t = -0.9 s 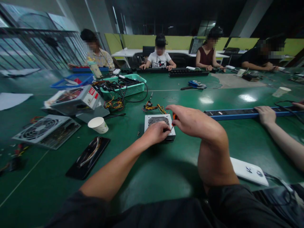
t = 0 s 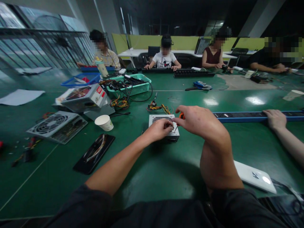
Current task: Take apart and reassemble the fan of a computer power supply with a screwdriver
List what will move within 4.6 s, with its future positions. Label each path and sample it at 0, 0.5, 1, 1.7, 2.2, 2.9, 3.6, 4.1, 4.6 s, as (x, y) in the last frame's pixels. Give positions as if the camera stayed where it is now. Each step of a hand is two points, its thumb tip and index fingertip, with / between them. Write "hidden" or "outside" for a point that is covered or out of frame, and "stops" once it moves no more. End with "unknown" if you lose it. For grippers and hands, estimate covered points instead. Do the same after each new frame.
orange and black screwdriver: (181, 118) (182, 118) (182, 119) (184, 111) (182, 101) (177, 100) (171, 102) (168, 100) (179, 104)
left hand: (171, 127)/(173, 127) (140, 125)/(142, 124) (142, 133)/(142, 131) (142, 130)/(142, 130) (145, 115)/(147, 116) (160, 118)/(160, 117) (158, 116)/(159, 115) (156, 113)/(157, 113) (149, 114)/(150, 114)
right hand: (175, 119)/(178, 115) (175, 117)/(183, 118) (180, 120)/(179, 118) (183, 108)/(183, 102) (182, 101)/(183, 92) (174, 101)/(177, 91) (173, 105)/(169, 97) (169, 102)/(171, 87) (178, 107)/(175, 105)

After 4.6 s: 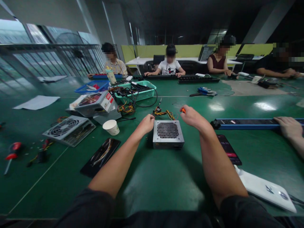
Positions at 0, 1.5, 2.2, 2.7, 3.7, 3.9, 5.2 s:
orange and black screwdriver: (183, 111) (186, 109) (174, 106) (178, 105) (187, 107) (186, 109) (188, 125)
left hand: (154, 120)/(155, 120) (156, 118)/(156, 117) (163, 121)/(162, 120) (162, 119)/(163, 118) (157, 115)/(159, 117) (151, 117)/(153, 120) (161, 128)/(162, 130)
right hand: (183, 113)/(180, 111) (183, 110)/(181, 109) (175, 106)/(177, 98) (178, 105)/(180, 98) (185, 103)/(184, 99) (184, 107)/(180, 103) (181, 132)/(190, 136)

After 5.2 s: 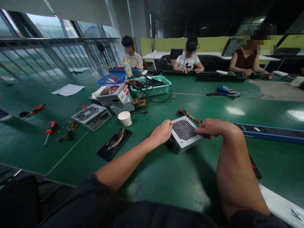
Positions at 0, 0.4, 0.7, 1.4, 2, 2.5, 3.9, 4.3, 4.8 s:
silver power supply with honeycomb grille: (184, 134) (178, 133) stops
orange and black screwdriver: (202, 126) (197, 131) (204, 112) (216, 117) (210, 117) (206, 120) (199, 126) stops
left hand: (173, 126)/(173, 127) (169, 120)/(170, 121) (173, 121)/(174, 122) (192, 133)/(192, 133) (192, 134)/(192, 133) (192, 135)/(192, 135) (190, 140)/(192, 141) stops
right hand: (194, 132)/(203, 137) (188, 136)/(198, 140) (198, 113)/(200, 117) (214, 115)/(214, 113) (207, 116)/(208, 113) (210, 120)/(202, 110) (199, 127)/(193, 120) (198, 126)/(191, 118) (199, 126)/(193, 116)

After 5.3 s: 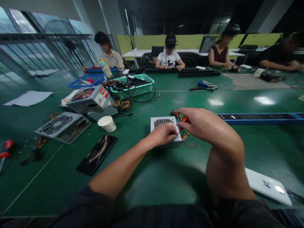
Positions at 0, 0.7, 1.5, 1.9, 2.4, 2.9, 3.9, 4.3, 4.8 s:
left hand: (177, 136)/(177, 137) (176, 135)/(179, 136) (175, 133)/(177, 135) (175, 129)/(177, 128) (145, 126)/(148, 125) (141, 137)/(145, 134) (143, 134)/(144, 134) (142, 133)/(145, 134) (144, 134)/(145, 134)
right hand: (180, 123)/(176, 114) (178, 126)/(172, 114) (177, 128)/(171, 112) (178, 125)/(174, 114) (182, 127)/(174, 114) (180, 125)/(174, 115) (178, 122)/(178, 112) (174, 124)/(174, 115) (173, 125)/(172, 116)

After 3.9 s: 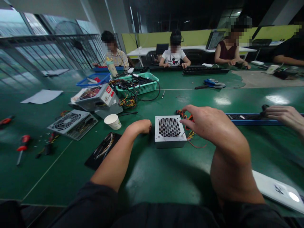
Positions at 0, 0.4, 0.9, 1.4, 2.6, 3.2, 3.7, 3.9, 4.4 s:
right hand: (184, 121)/(184, 111) (180, 123)/(179, 114) (178, 124)/(178, 115) (179, 124)/(178, 115) (179, 124)/(178, 117) (179, 124)/(178, 117) (178, 125)/(177, 117) (179, 125)/(177, 117) (185, 125)/(178, 112)

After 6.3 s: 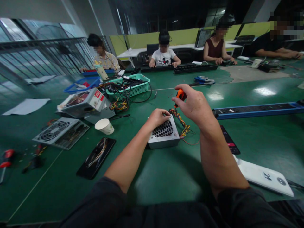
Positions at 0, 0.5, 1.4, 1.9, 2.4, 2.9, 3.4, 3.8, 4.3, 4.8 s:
orange and black screwdriver: (179, 99) (178, 99) (175, 101) (174, 101) (172, 103) stops
right hand: (175, 99)/(175, 89) (175, 99)/(175, 89) (173, 101)/(171, 89) (172, 102)/(170, 93) (170, 104)/(167, 93) (170, 104)/(164, 96) (167, 104)/(165, 96) (168, 100)/(167, 94) (167, 101)/(167, 91) (169, 102)/(168, 87)

